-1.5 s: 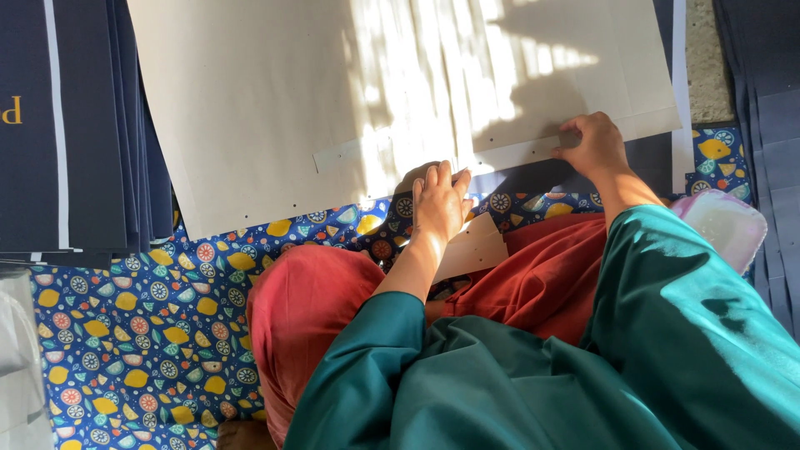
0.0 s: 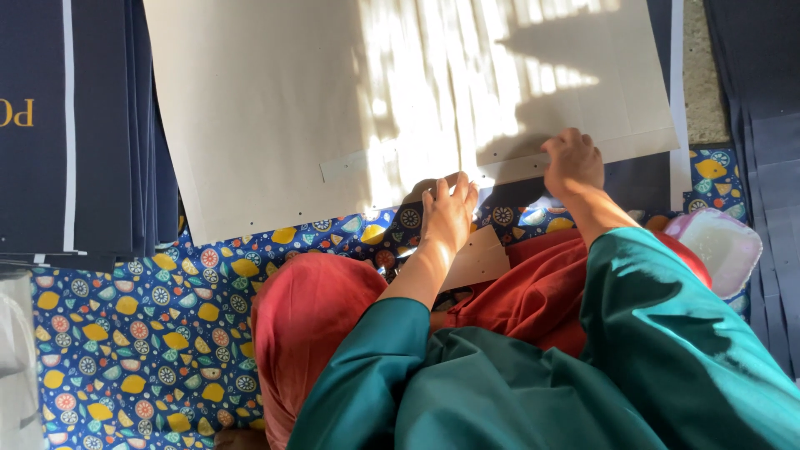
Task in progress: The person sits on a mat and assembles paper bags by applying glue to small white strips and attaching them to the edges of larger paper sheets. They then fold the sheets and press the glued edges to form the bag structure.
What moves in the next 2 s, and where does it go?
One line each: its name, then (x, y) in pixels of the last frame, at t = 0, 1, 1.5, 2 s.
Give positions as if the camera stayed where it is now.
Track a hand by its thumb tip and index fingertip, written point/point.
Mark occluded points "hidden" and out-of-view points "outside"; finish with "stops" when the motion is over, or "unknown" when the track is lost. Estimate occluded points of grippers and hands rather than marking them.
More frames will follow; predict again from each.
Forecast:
right hand: (548, 163)/(545, 154) (542, 168)/(545, 161) (494, 175)/(497, 173) (567, 160)/(555, 153)

